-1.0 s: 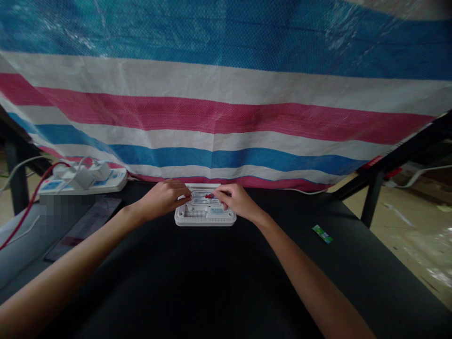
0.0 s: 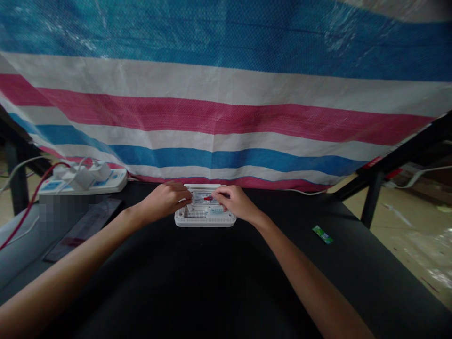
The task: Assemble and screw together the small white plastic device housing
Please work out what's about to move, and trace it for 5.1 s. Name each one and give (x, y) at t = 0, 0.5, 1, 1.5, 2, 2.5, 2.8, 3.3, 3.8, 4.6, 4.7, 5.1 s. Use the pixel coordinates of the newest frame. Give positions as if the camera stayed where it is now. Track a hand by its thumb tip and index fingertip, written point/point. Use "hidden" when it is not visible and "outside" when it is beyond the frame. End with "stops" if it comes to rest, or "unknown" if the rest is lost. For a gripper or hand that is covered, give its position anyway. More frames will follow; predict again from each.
small screwdriver with purple-red handle: (208, 198) (209, 197) (209, 196) (210, 195) (210, 196) (212, 188) (211, 185) (204, 190) (199, 192) (190, 188) (192, 190) (188, 195)
left hand: (191, 200)/(191, 201) (192, 201)/(193, 195) (187, 197)/(186, 196) (187, 197)/(188, 197) (187, 196)/(188, 196) (179, 182)/(180, 185) (198, 192)/(196, 200) (201, 192)/(200, 200) (201, 194)/(200, 200) (194, 186)/(196, 193) (194, 189)/(195, 198) (192, 194)/(192, 201)
right hand: (211, 194)/(212, 203) (212, 193)/(212, 202) (213, 193)/(214, 201) (213, 192)/(214, 201) (213, 193)/(213, 200) (217, 185)/(217, 193) (217, 184)/(216, 184) (204, 195)/(206, 189) (200, 198)/(203, 193) (215, 184)/(216, 188) (218, 183)/(219, 185) (218, 188)/(215, 189)

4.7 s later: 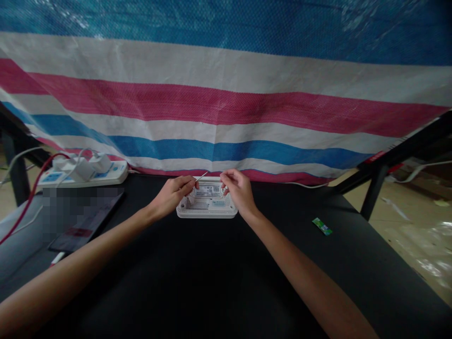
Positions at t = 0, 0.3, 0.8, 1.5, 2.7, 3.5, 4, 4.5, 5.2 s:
small screwdriver with purple-red handle: (194, 182) (189, 187) (186, 193) (192, 194) (191, 187) (192, 187) (188, 183) (187, 178) (186, 179)
left hand: (196, 181)/(197, 190) (194, 185)/(193, 193) (185, 196)/(185, 201) (188, 197)/(188, 201) (194, 190)/(196, 189) (197, 190)/(196, 190) (194, 185)/(193, 187) (195, 179)/(188, 174) (194, 181)/(185, 169)
right hand: (220, 175)/(221, 177) (219, 180)/(217, 181) (217, 188)/(215, 191) (208, 199)/(207, 196) (209, 185)/(210, 186) (210, 182)/(213, 187) (210, 183)/(214, 187) (210, 183)/(214, 186) (208, 185)/(211, 185)

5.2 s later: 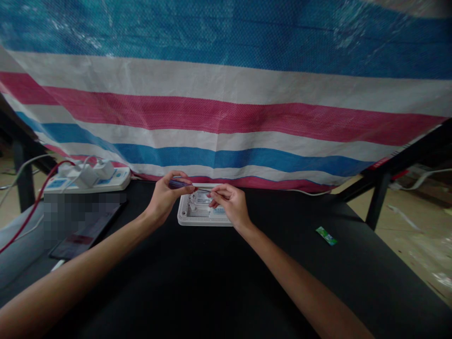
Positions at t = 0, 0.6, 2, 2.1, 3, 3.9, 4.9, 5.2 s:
small screwdriver with purple-red handle: (188, 186) (187, 187) (175, 180) (175, 180) (185, 178) (183, 177) (186, 177) (188, 177)
left hand: (196, 188)/(186, 176) (195, 187)/(184, 178) (179, 184)/(182, 169) (178, 184)/(182, 169) (191, 170)/(195, 172) (182, 159)/(182, 166) (184, 158)/(191, 174) (190, 164)/(187, 169)
right hand: (209, 193)/(213, 192) (210, 192)/(213, 190) (212, 190)/(212, 195) (212, 190)/(212, 195) (211, 192)/(210, 196) (208, 201)/(206, 190) stops

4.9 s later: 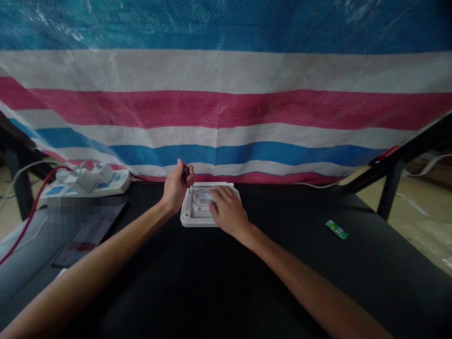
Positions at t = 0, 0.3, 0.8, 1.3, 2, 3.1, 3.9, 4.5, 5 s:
left hand: (183, 157)/(191, 173) (190, 163)/(187, 168) (191, 164)/(187, 171) (190, 162)/(187, 170) (192, 163)/(193, 173) (184, 157)/(188, 167) (190, 162)/(195, 168) (186, 160)/(189, 165) (187, 159)/(192, 167)

